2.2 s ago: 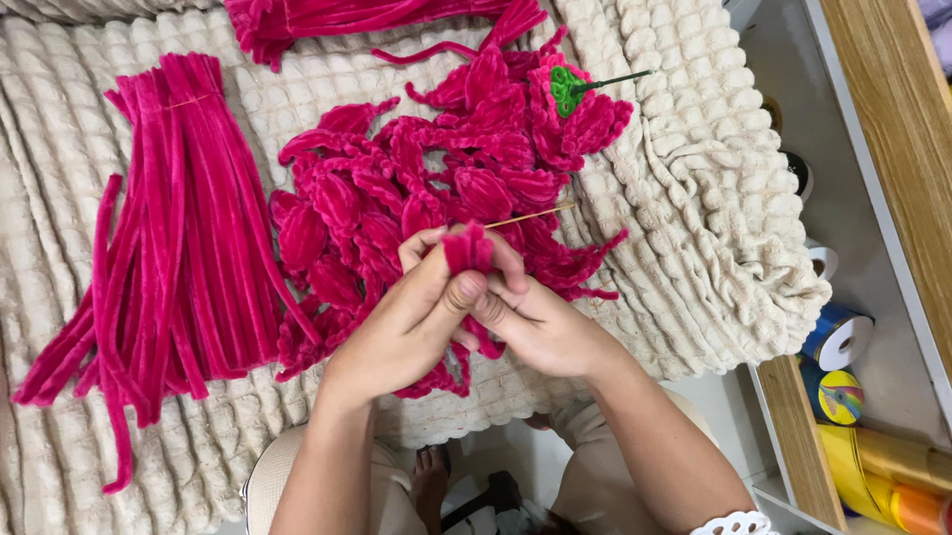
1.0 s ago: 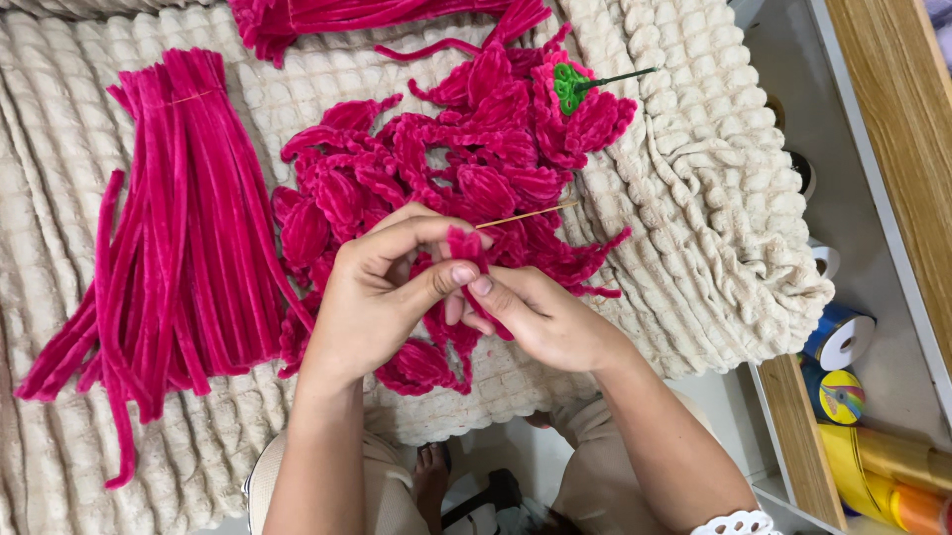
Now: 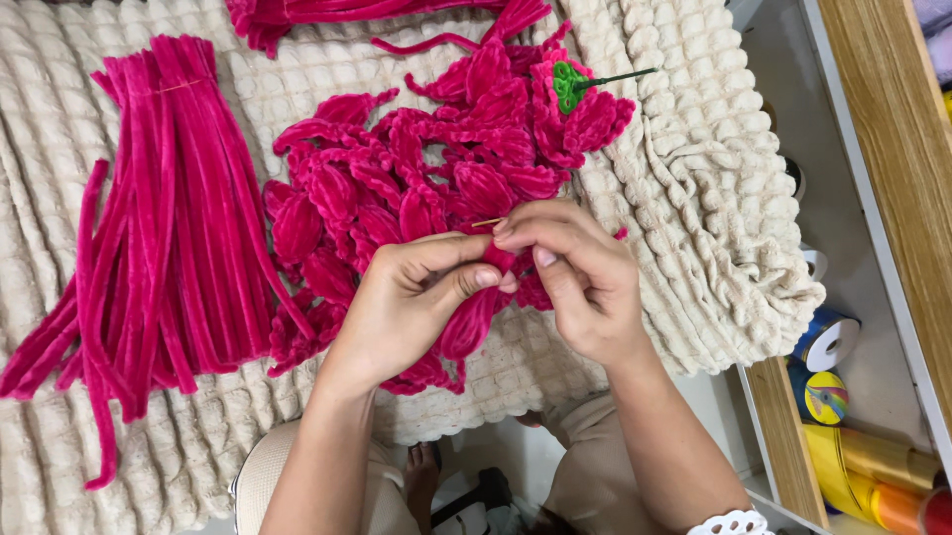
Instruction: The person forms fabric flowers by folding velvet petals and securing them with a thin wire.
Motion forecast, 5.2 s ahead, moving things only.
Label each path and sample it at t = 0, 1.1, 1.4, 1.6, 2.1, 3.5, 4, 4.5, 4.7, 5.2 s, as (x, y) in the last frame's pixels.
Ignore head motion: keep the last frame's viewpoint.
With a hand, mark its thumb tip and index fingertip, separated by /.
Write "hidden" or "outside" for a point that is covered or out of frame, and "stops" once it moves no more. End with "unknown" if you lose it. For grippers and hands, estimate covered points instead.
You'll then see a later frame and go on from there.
folded magenta pipe-cleaner petal: (482, 294) (424, 235) (372, 213) (370, 215) (370, 207) (379, 219) (376, 218) (374, 224) (384, 229) (378, 235)
left hand: (502, 276)/(515, 249) (386, 194)/(402, 174) (295, 179)/(311, 163) (294, 181)/(311, 167) (285, 185)/(307, 176) (290, 183)/(312, 175) (299, 187)/(321, 176) (291, 184)/(312, 177) (308, 183)/(327, 176) (304, 180)/(328, 183)
right hand: (538, 245)/(504, 243) (484, 256)/(471, 240) (446, 270)/(448, 252) (433, 280)/(446, 262) (450, 262)/(461, 256) (430, 290)/(464, 193) (445, 270)/(441, 255) (451, 279)/(436, 272) (458, 269)/(408, 293) (434, 302)/(422, 331)

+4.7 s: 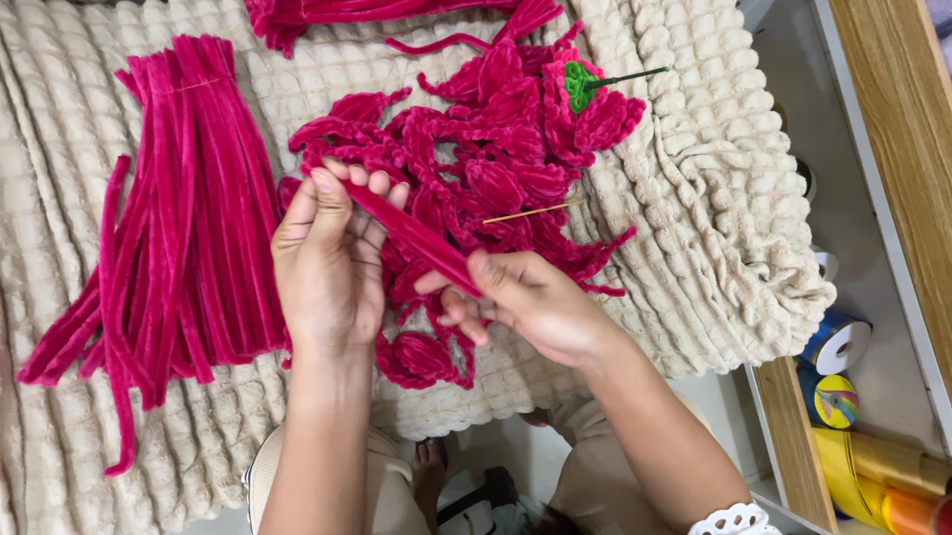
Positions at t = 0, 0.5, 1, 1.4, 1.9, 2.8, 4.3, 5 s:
folded magenta pipe-cleaner petal: (399, 224) (394, 230) (424, 270) (455, 278) (460, 241) (470, 236) (515, 229) (529, 226)
left hand: (326, 178)/(344, 172) (323, 175)/(346, 179) (374, 182)/(387, 172) (434, 198)/(465, 177) (443, 207)/(473, 202) (431, 197)/(462, 237) (502, 250)/(501, 279) (521, 242)/(524, 270)
right hand: (471, 265)/(421, 289) (447, 296)/(435, 326) (473, 278)/(439, 248) (470, 266)/(442, 273) (474, 282)/(468, 266) (484, 246)/(473, 270) (548, 222)/(544, 156) (553, 191)/(538, 192)

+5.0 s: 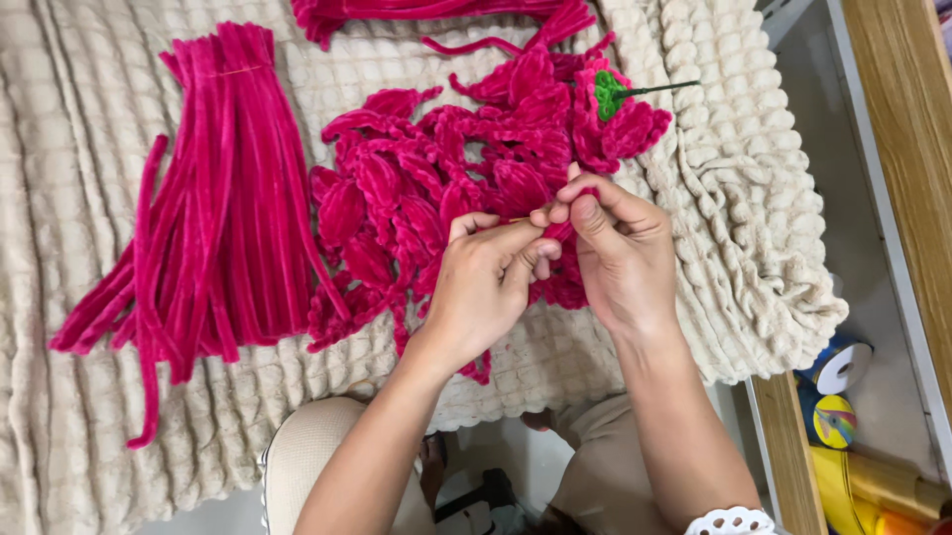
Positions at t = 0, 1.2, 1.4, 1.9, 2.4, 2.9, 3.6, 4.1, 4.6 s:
folded magenta pipe-cleaner petal: (558, 226) (292, 181) (298, 170) (482, 193) (543, 250) (498, 187) (488, 174) (415, 148) (350, 128)
single magenta pipe cleaner: hidden (375, 297) (699, 269) (527, 298) (544, 293) (523, 279) (503, 340) (487, 276) (454, 272)
left hand: (550, 240)/(550, 268) (276, 155)/(298, 172) (321, 229)/(333, 253) (485, 216)/(489, 253) (537, 267)/(568, 262) (501, 213)/(521, 230) (498, 197)/(524, 207) (428, 185)/(459, 208) (367, 165)/(405, 186)
right hand: (584, 192)/(568, 193) (426, 315)/(382, 321) (724, 284)/(803, 238) (593, 189)/(571, 181) (597, 204)/(572, 176) (527, 222)/(513, 200) (521, 238)/(491, 223) (493, 282)/(470, 283) (463, 312)/(444, 309)

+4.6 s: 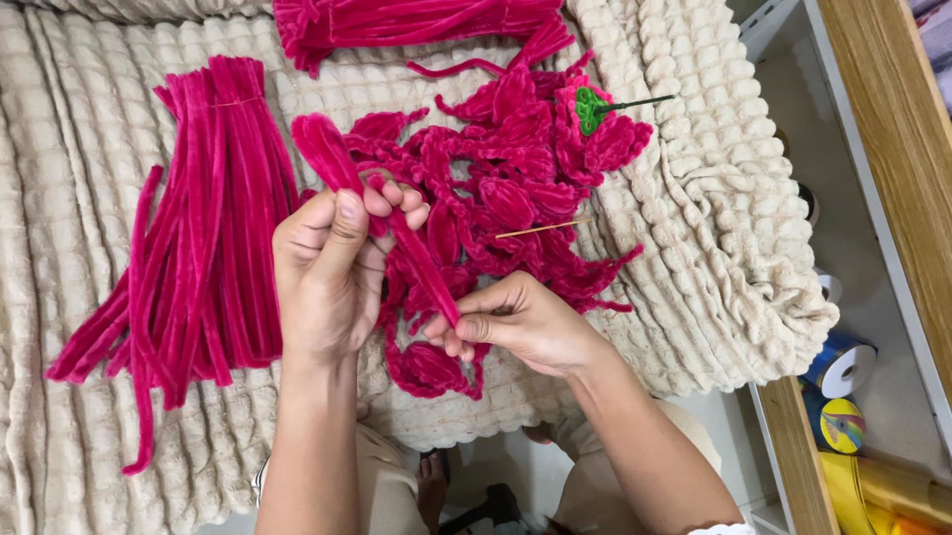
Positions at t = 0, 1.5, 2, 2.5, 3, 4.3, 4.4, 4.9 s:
folded magenta pipe-cleaner petal: (329, 156) (454, 204) (444, 193) (462, 203) (407, 183) (499, 250) stops
single magenta pipe cleaner: (437, 291) (542, 231) (551, 217) (548, 229) (502, 239) (536, 268) (522, 270) (553, 218)
left hand: (347, 191)/(386, 209) (448, 224)/(468, 248) (438, 211)/(461, 242) (453, 225)/(470, 257) (402, 200)/(428, 223) (483, 261)/(468, 301) (486, 263)/(475, 299) (488, 261)/(493, 294)
right hand: (449, 330)/(431, 327) (542, 228)/(567, 228) (550, 225)/(576, 227) (535, 228)/(562, 232) (521, 260)/(502, 247) (557, 196)/(542, 189) (543, 207)/(534, 186) (573, 164)/(553, 194)

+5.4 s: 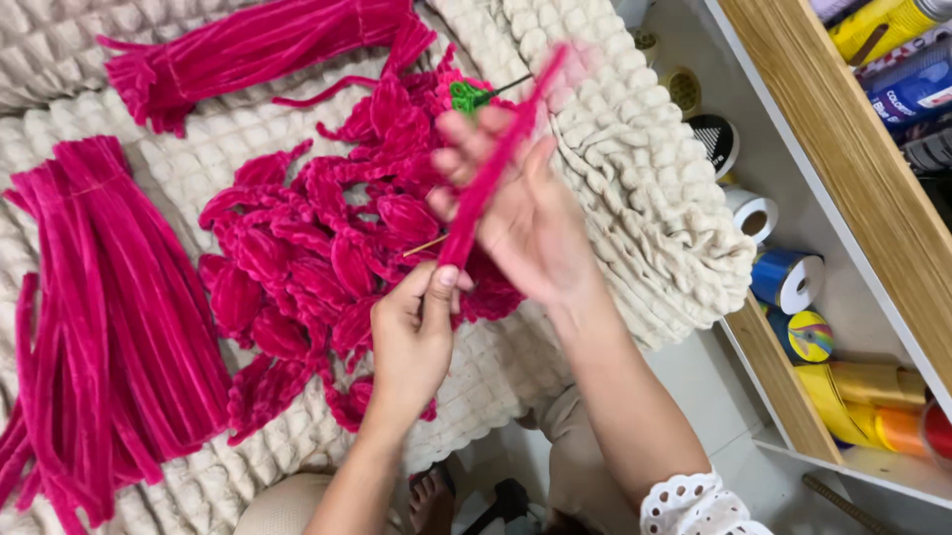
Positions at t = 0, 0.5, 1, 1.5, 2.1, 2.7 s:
folded magenta pipe-cleaner petal: (458, 245) (396, 247) (371, 279) (405, 341) (411, 267) (442, 302)
single magenta pipe cleaner: (506, 149) (309, 188) (274, 217) (255, 268) (384, 246) (385, 310)
left hand: (448, 269)/(470, 286) (374, 270)/(358, 228) (357, 254)/(369, 253) (395, 334)/(402, 320) (405, 245)/(404, 252) (413, 293)/(418, 292)
right hand: (538, 133)/(475, 119) (403, 268)/(406, 302) (384, 286)/(384, 321) (417, 337)/(424, 370) (427, 263)/(406, 258) (447, 296)/(470, 338)

